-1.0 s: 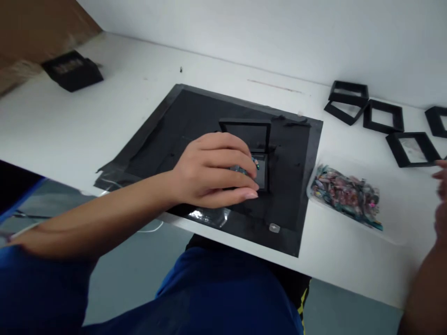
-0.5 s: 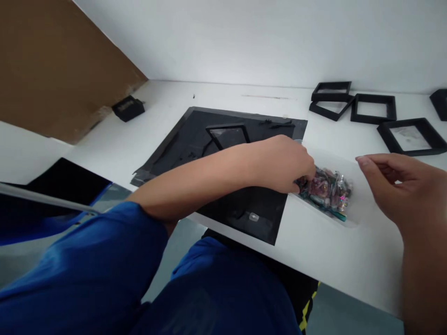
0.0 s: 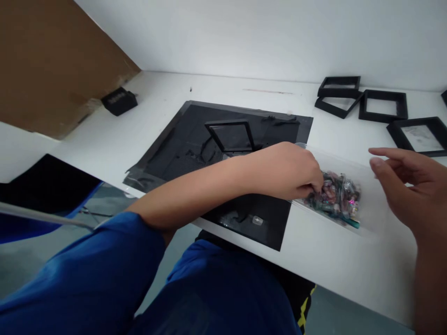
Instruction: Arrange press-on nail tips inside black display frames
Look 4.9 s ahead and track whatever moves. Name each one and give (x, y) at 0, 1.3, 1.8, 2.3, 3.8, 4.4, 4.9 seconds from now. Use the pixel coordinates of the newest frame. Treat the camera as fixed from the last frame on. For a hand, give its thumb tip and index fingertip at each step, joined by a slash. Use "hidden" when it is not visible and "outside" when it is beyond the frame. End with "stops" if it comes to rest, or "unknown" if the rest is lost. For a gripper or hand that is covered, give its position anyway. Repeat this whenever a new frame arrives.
teal press-on nail tip: hidden (286, 177) (204, 183) hidden (233, 177) (225, 173) (222, 176)
left hand: (306, 185)/(312, 195) (301, 173)/(308, 183) (202, 182)/(208, 183) (189, 214)/(201, 204) (196, 192)/(204, 187) (210, 186)/(218, 185) (213, 182)/(219, 184)

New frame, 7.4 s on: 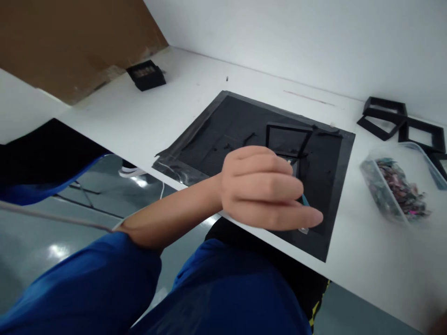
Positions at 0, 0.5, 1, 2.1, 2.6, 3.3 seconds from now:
blue press-on nail tip: hidden (287, 186) hidden (298, 209) hidden hidden

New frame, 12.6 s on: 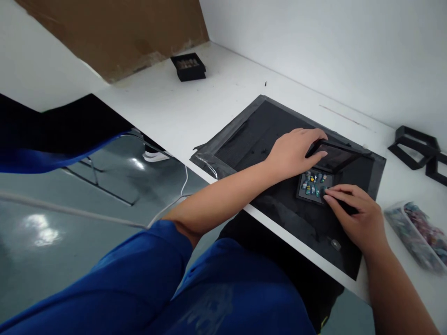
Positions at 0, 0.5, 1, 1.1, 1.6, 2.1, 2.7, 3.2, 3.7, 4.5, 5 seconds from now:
black hinged display frame with nail tips: (318, 172) (322, 173) (323, 174) (324, 175) (324, 176) (324, 191) (324, 187) (325, 188) (308, 185) (148, 23) (180, 58)
left hand: (322, 153)/(324, 141) (325, 156)/(326, 141) (324, 155)/(328, 142) (325, 155)/(327, 142) (325, 158)/(327, 145) (331, 180)/(325, 178) (325, 211)/(331, 195) (325, 219)/(341, 194) (306, 200)/(317, 181) (161, 30)/(161, 30) (184, 64)/(180, 58)
right hand: (329, 198)/(325, 193) (326, 194)/(327, 191) (333, 192)/(334, 196) (334, 190)/(337, 194) (333, 190)/(335, 195) (359, 191)/(363, 184) (335, 207)/(333, 202) (332, 208)/(332, 207) (347, 198)/(339, 191) unknown

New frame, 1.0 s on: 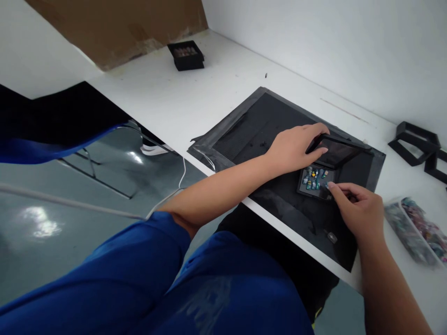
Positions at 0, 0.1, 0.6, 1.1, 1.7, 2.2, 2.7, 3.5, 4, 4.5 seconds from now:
black hinged display frame with nail tips: (321, 167) (322, 169) (322, 170) (321, 184) (322, 181) (323, 183) (305, 179) (141, 4) (176, 45) (171, 37)
left hand: (322, 149)/(327, 135) (323, 149)/(326, 136) (324, 151)/(326, 138) (329, 174)/(323, 172) (321, 205)/(328, 189) (322, 212)/(339, 189) (303, 194)/(315, 175) (155, 13)/(156, 13) (181, 53)/(176, 45) (172, 49)/(156, 36)
right hand: (331, 186)/(331, 190) (331, 185)/(334, 188) (331, 185)/(332, 189) (357, 185)/(360, 178) (332, 201)/(330, 197) (329, 202)/(329, 202) (344, 192)/(337, 186) unknown

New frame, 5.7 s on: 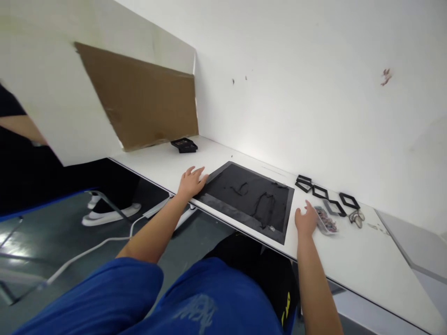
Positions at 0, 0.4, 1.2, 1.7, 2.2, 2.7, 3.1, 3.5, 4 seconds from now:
empty black display frame: (334, 207) (334, 207) (322, 203) (308, 204) (298, 203) (264, 249) (260, 250) (257, 219) (262, 250)
left hand: (208, 177)/(205, 171) (204, 186)/(199, 175) (203, 186)/(205, 181) (205, 195)/(203, 185) (211, 205)/(215, 196) (259, 286)/(285, 225) (258, 292)/(278, 219) (261, 232)/(275, 212) (248, 301)/(284, 221)
right hand: (299, 205)/(305, 202) (314, 203)/(323, 201) (305, 202)/(312, 198) (296, 207)/(302, 203) (298, 209)/(302, 205) (283, 247)/(273, 254) (271, 272)/(262, 257) (258, 245)/(254, 234) (267, 255)/(261, 262)

